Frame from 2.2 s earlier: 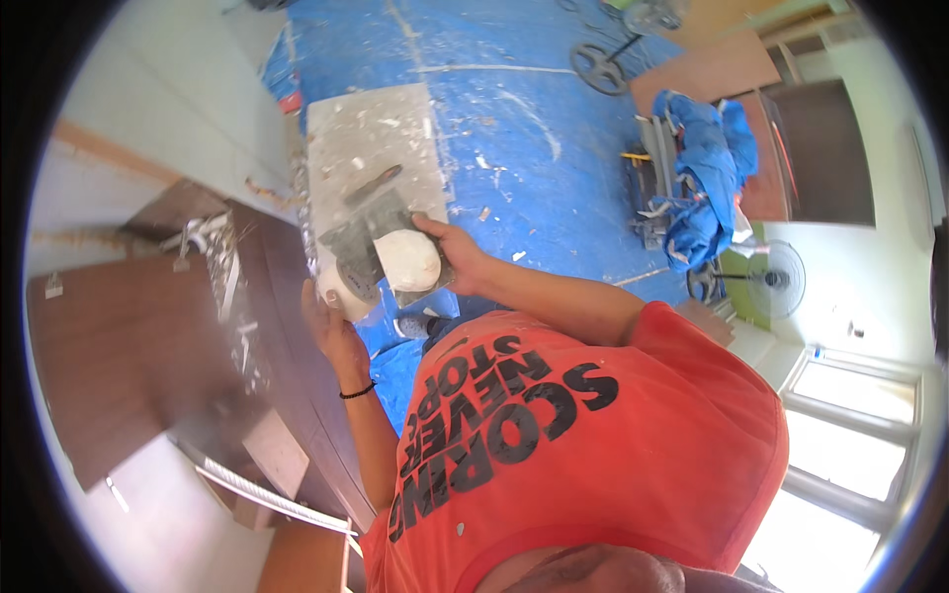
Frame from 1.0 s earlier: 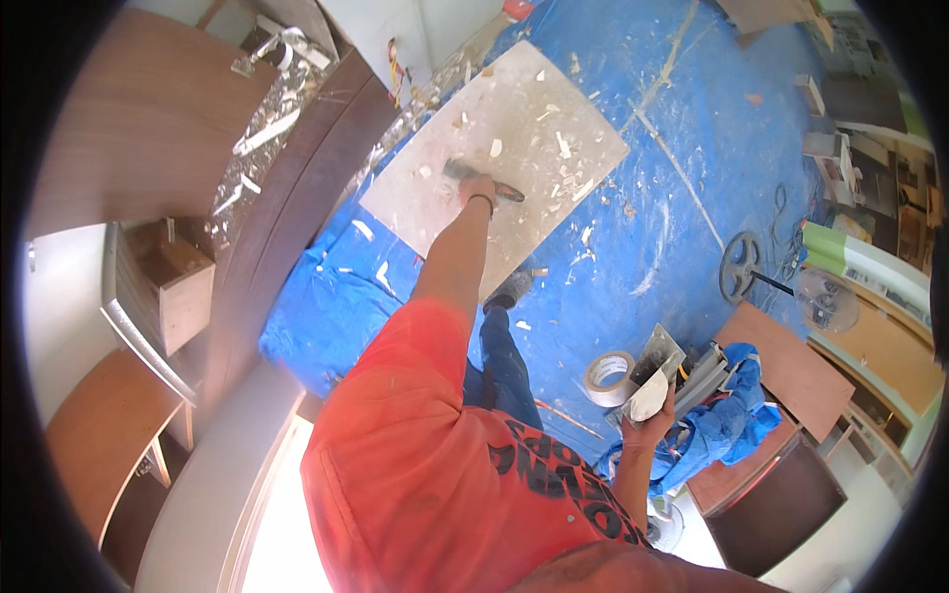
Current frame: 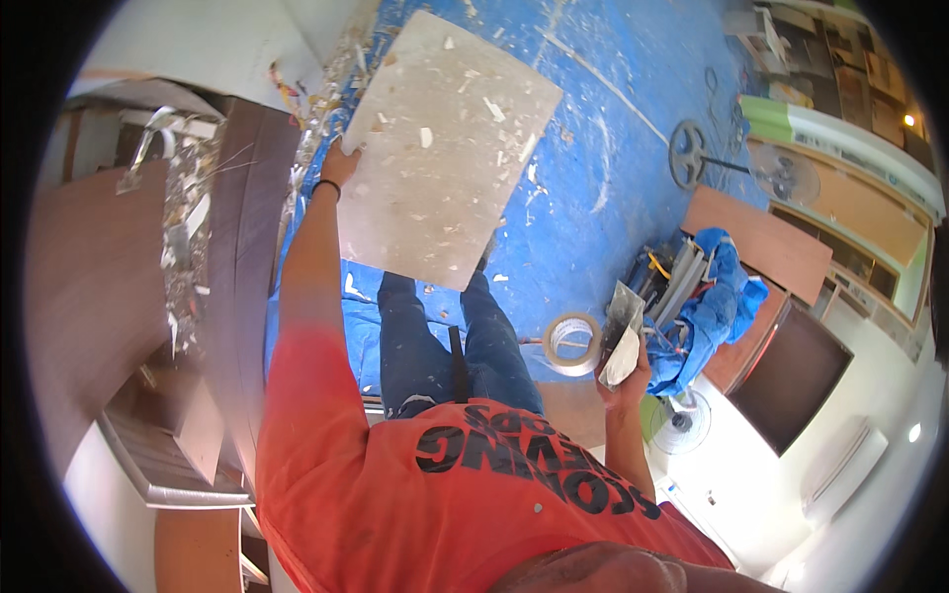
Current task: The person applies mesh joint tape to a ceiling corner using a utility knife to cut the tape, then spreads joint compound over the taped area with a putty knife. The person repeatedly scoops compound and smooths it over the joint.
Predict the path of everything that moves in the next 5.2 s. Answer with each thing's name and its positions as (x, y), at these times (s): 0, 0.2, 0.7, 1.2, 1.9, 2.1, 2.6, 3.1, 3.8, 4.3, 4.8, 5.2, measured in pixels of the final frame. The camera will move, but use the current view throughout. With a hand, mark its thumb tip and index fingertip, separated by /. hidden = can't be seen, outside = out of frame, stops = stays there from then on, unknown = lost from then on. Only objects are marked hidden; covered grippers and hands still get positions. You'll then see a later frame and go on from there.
roll of white mesh tape: (572, 344) (563, 387) (577, 395) (577, 438) (563, 397) (557, 393) (582, 304) (641, 174) hidden hidden (568, 175) (575, 145)
wooden stool with pale top: (437, 148) (457, 158) (563, 221) (577, 241) (476, 169) (442, 154) (428, 144) stops
metal plate with white joint compound: (621, 339) (607, 390) (610, 398) (598, 449) (599, 402) (597, 396) (621, 294) (679, 152) (634, 151) (603, 193) (590, 174) (597, 146)
wide flat metal scraper blade: hidden hidden hidden hidden hidden hidden hidden hidden (559, 112) (472, 107) (500, 94) (499, 94)
left hand: (356, 145)/(342, 138) (376, 148)/(360, 142) (531, 233)/(520, 217) (551, 240)/(545, 225) (397, 155)/(371, 141) (366, 142)/(337, 134) (387, 348)/(373, 368) (395, 410)/(390, 407) (625, 138)/(610, 139) (463, 91)/(465, 89) (506, 95)/(505, 83) (565, 170)/(558, 146)
right hand: (642, 341)/(629, 323) (623, 392)/(615, 376) (624, 403)/(621, 389) (607, 456)/(607, 444) (614, 407)/(610, 395) (614, 399)/(609, 384) (645, 294)/(633, 277) (703, 149)/(678, 131) (654, 133)/(625, 125) (627, 175)/(601, 173) (614, 164)/(591, 158) (619, 138)/(597, 125)

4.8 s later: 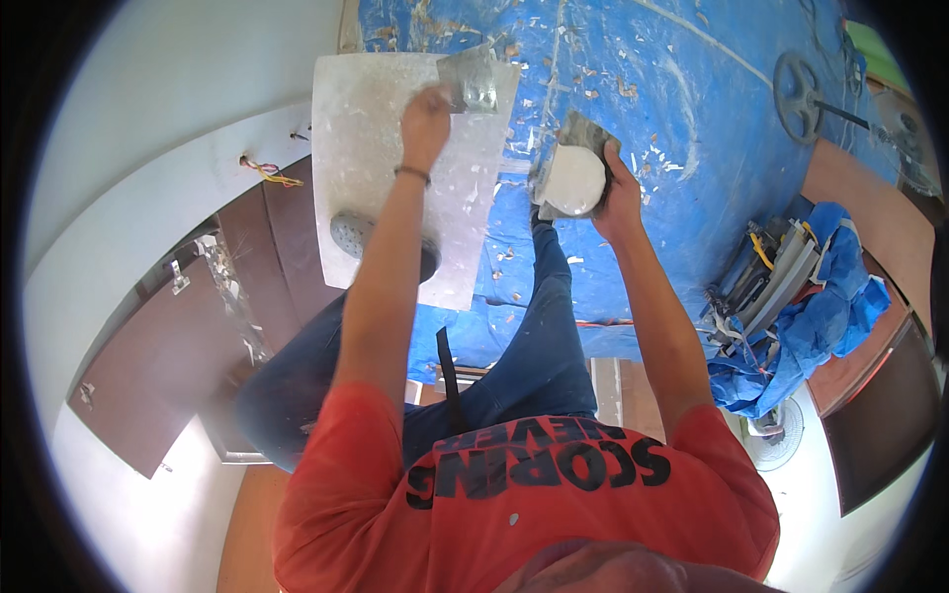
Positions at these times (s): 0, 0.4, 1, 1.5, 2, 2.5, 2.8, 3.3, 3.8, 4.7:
roll of white mesh tape: (543, 178) (538, 136) (351, 223) (269, 316) (167, 310) hidden hidden hidden hidden hidden
metal plate with white joint compound: (577, 169) (573, 128) (507, 95) (494, 81) (419, 96) (419, 96) (419, 96) hidden hidden hidden
left hand: (441, 99)/(440, 82) (536, 173)/(520, 142) (362, 256)/(345, 240) (290, 359)/(265, 336) (204, 365)/(183, 330) unknown
right hand: (610, 146)/(582, 141) (606, 105)/(572, 94) (526, 63)/(509, 78) (503, 51)/(519, 62) (397, 84)/(402, 71) unknown

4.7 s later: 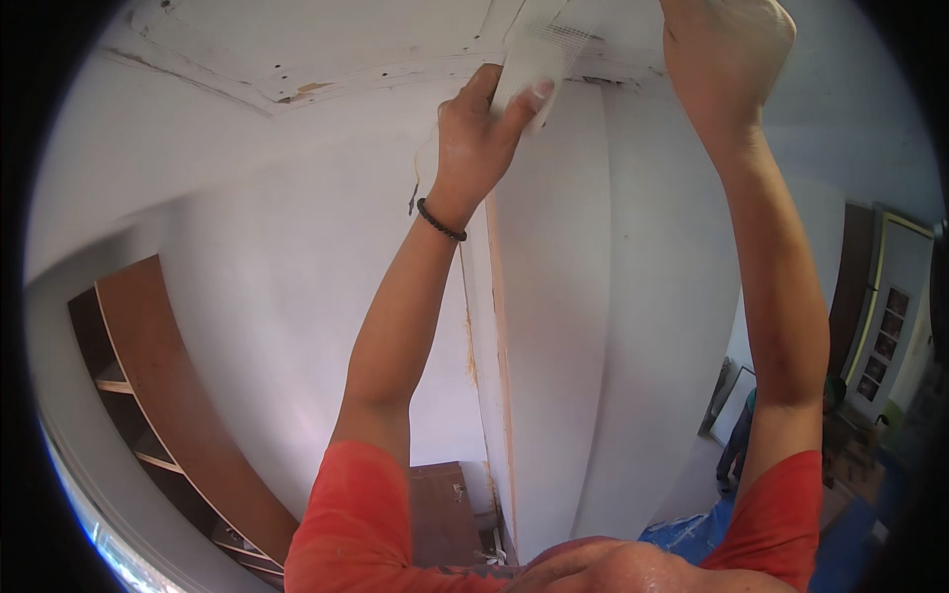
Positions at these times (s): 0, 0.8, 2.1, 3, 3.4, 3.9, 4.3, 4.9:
roll of white mesh tape: (526, 82) (477, 106) (448, 186) (501, 379) (478, 373) (496, 149) (477, 130) (473, 124)
left hand: (550, 99)/(513, 85) (497, 100)/(476, 118) (474, 183)/(455, 201) (489, 421)/(491, 394) (435, 433)/(437, 408) (452, 42)/(442, 15) outside outside
right hand: outside outside (773, 123)/(786, 119) (486, 435)/(491, 388) (478, 401)/(476, 380) (497, 144)/(484, 159) (480, 105)/(467, 128) (495, 89)/(471, 108)

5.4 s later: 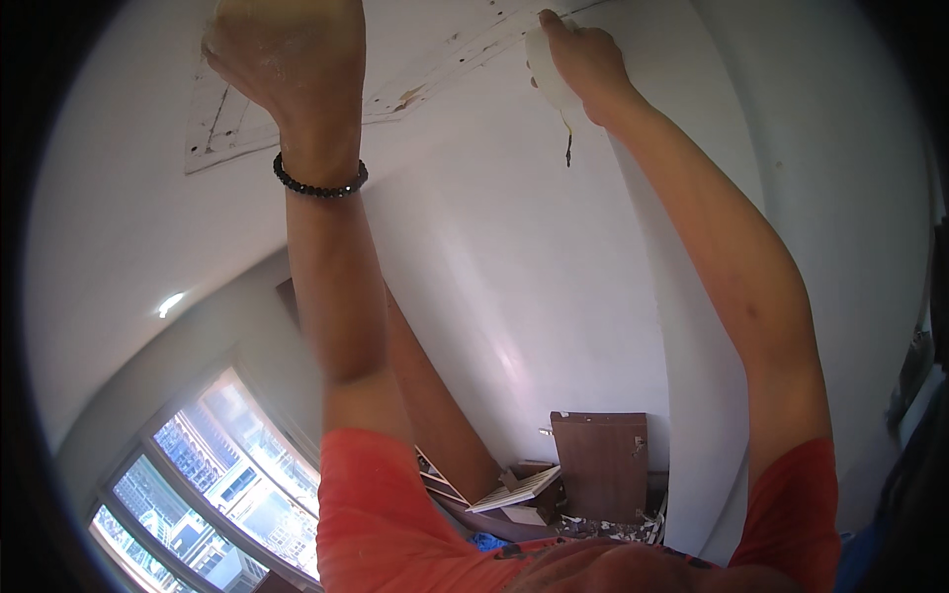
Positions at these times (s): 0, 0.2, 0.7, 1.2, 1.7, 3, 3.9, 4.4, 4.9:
roll of white mesh tape: (552, 62) (544, 56) (541, 44) (537, 45) (553, 59) (641, 399) (648, 396) (664, 396) (656, 422)
left hand: outside outside outside outside outside (621, 432)/(626, 441) (634, 435)/(637, 438) outside outside
right hand: (544, 18)/(550, 47) (537, 5)/(560, 37) outside/(552, 21) (522, 10)/(535, 25) (538, 9)/(521, 38) (632, 425)/(637, 395) (640, 410)/(640, 392) (658, 419)/(660, 396) (655, 442)/(652, 427)

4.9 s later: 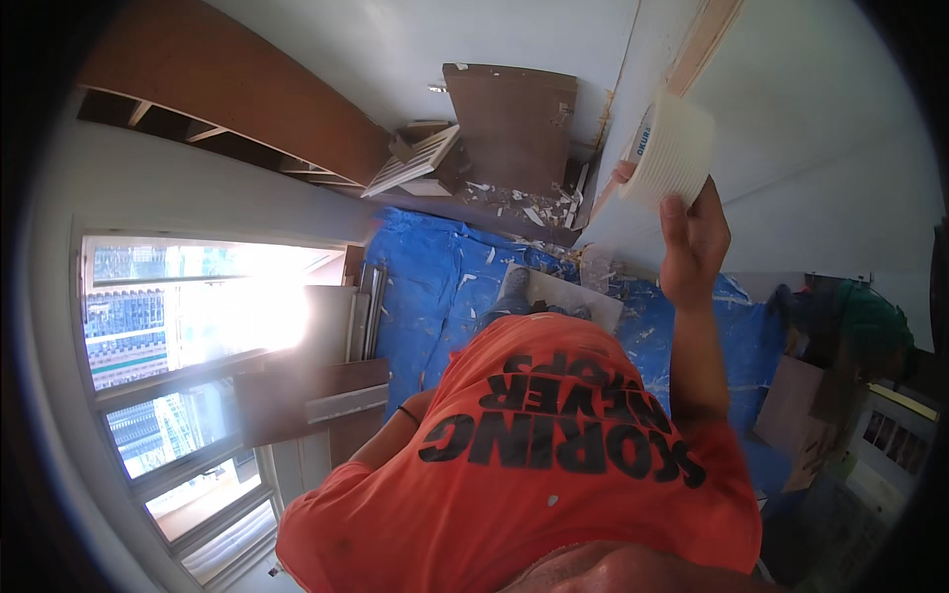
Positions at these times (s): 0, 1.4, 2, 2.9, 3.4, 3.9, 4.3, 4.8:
roll of white mesh tape: (669, 151) (681, 189) (700, 189) (690, 189) (739, 167) (759, 157) (764, 159) (753, 166)
yellow utility knife: hidden (455, 217) (438, 170) (527, 220) (571, 176) (616, 175) (602, 174) (627, 204)
left hand: (454, 404)/(449, 410) (466, 243)/(463, 198) (405, 169)/(421, 156) (543, 258)/(532, 205) (546, 223)/(557, 194) (578, 195)/(569, 177) (568, 181)/(554, 187) (591, 208)/(595, 189)
right hand: (667, 193)/(654, 152) (686, 216)/(672, 180) (703, 216)/(690, 181) (694, 210)/(681, 174) (748, 192)/(730, 149) (778, 191)/(753, 130) (782, 185)/(754, 128) (782, 187)/(743, 136)

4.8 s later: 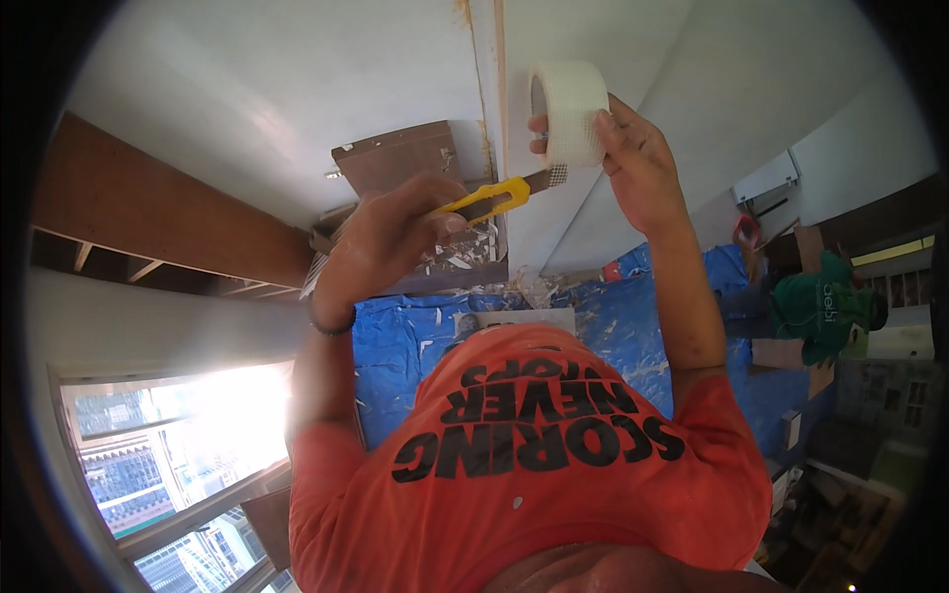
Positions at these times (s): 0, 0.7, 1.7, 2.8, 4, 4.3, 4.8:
roll of white mesh tape: (569, 113) (576, 124) (559, 161) (551, 185) (423, 188) (395, 204) (328, 230)
yellow utility knife: (486, 200) (508, 184) (494, 192) (427, 152) (372, 198) (352, 210) (295, 232)
left hand: (455, 215)/(457, 200) (481, 199)/(487, 180) (485, 206)/(451, 214) (404, 173)/(403, 190) (391, 187)/(401, 189) (370, 203)/(380, 203) (309, 227)/(316, 233)
right hand: (597, 112)/(555, 95) (611, 137)/(558, 115) (563, 229)/(550, 150) (568, 248)/(539, 172) (684, 124)/(673, 15) unknown

